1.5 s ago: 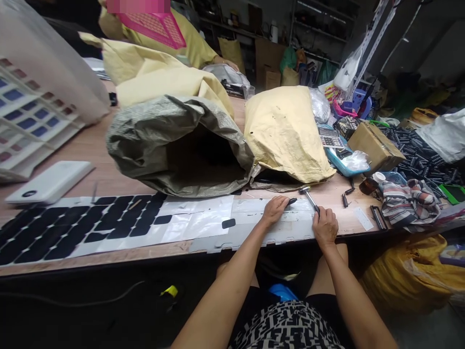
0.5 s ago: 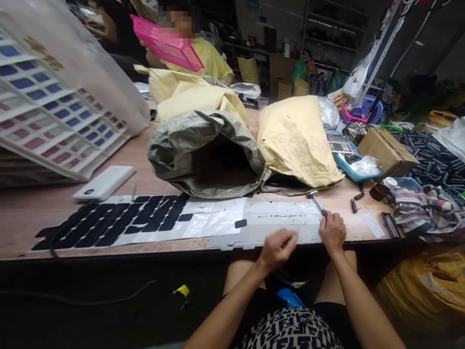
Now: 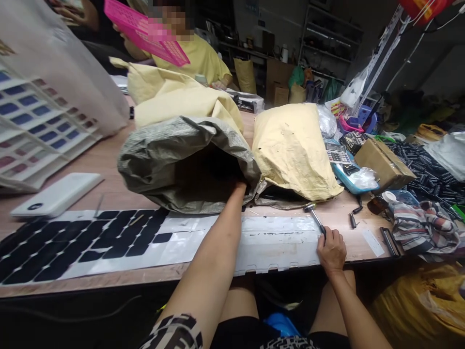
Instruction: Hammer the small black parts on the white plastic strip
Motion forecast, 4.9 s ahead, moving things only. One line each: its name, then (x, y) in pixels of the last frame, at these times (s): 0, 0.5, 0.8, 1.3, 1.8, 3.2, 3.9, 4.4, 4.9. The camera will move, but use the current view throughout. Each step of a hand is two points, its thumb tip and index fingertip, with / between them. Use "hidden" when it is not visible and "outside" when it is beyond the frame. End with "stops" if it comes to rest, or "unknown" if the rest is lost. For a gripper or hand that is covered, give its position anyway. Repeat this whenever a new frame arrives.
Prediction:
small metal hammer: (318, 221) (318, 220) (318, 221) (318, 222) (313, 237) (315, 219) stops
small black part: hidden hidden (271, 208) (295, 225) (294, 224) (296, 221) (300, 291) hidden hidden
right hand: (325, 235)/(326, 228) (325, 235)/(326, 228) (324, 235)/(326, 228) (324, 236)/(325, 229) (323, 253)/(318, 245) (322, 232)/(323, 225) stops

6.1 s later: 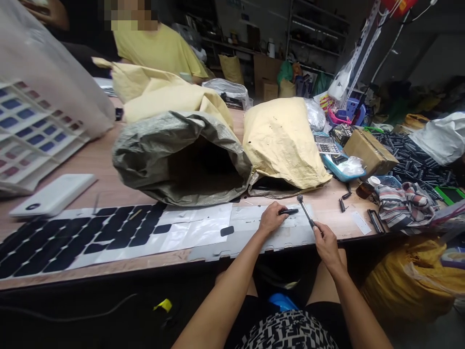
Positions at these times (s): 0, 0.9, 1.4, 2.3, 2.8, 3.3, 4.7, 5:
small metal hammer: (308, 216) (304, 214) (310, 205) (310, 206) (310, 206) (309, 205) (301, 221) (297, 225)
left hand: (287, 214)/(288, 210) (286, 213)/(287, 209) (284, 206)/(285, 213) (296, 266)/(299, 265) (227, 167)/(223, 168) unknown
right hand: (316, 227)/(312, 222) (311, 225)/(309, 222) (315, 216)/(317, 211) (316, 217)/(317, 211) (315, 217)/(317, 211) (315, 217)/(316, 211) (310, 235)/(306, 228) (307, 236)/(302, 231)

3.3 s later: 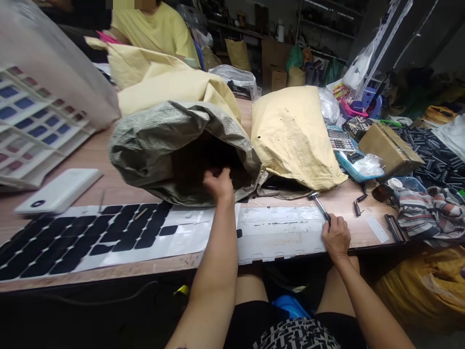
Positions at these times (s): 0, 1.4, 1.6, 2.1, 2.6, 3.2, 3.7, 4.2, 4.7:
small metal hammer: (322, 208) (315, 228) (309, 232) (323, 206) stops
right hand: (328, 222)/(330, 216) (325, 244)/(319, 236) (321, 245)/(315, 238) (331, 219)/(331, 213) stops

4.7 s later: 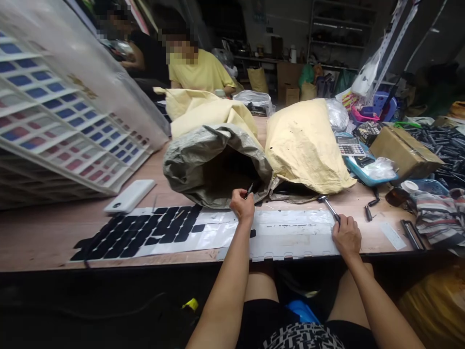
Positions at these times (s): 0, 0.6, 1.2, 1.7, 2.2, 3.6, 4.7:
small metal hammer: (331, 210) (331, 211) (324, 230) (317, 231) (329, 214) stops
small black part: (248, 191) (309, 217) (307, 216) (307, 216) (310, 213) hidden hidden
left hand: (253, 194)/(250, 192) (305, 221)/(309, 216) (304, 218)/(307, 216) (304, 218)/(307, 216) (304, 213)/(307, 217) (261, 188)/(259, 187) (306, 223)/(306, 219)
right hand: (338, 223)/(340, 217) (338, 223)/(339, 218) (333, 244)/(329, 237) (328, 244)/(323, 238) (337, 227)/(337, 221) stops

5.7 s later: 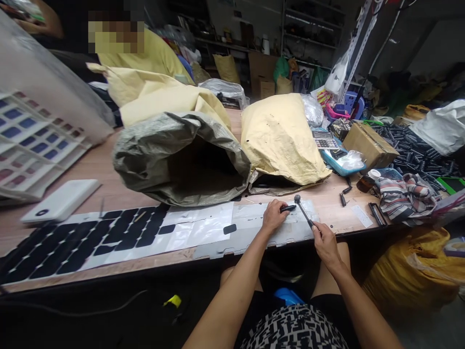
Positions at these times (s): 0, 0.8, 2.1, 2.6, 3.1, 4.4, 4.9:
small metal hammer: (305, 215) (303, 214) (314, 202) (313, 202) (313, 202) (304, 217) (299, 220)
left hand: (287, 211)/(288, 207) (287, 211)/(288, 207) (300, 261)/(300, 264) unknown
right hand: (314, 227)/(310, 222) (313, 225)/(310, 220) (321, 213)/(322, 208) (321, 213)/(322, 208) (320, 214)/(321, 208) (314, 230)/(310, 224) (309, 230)/(304, 225)

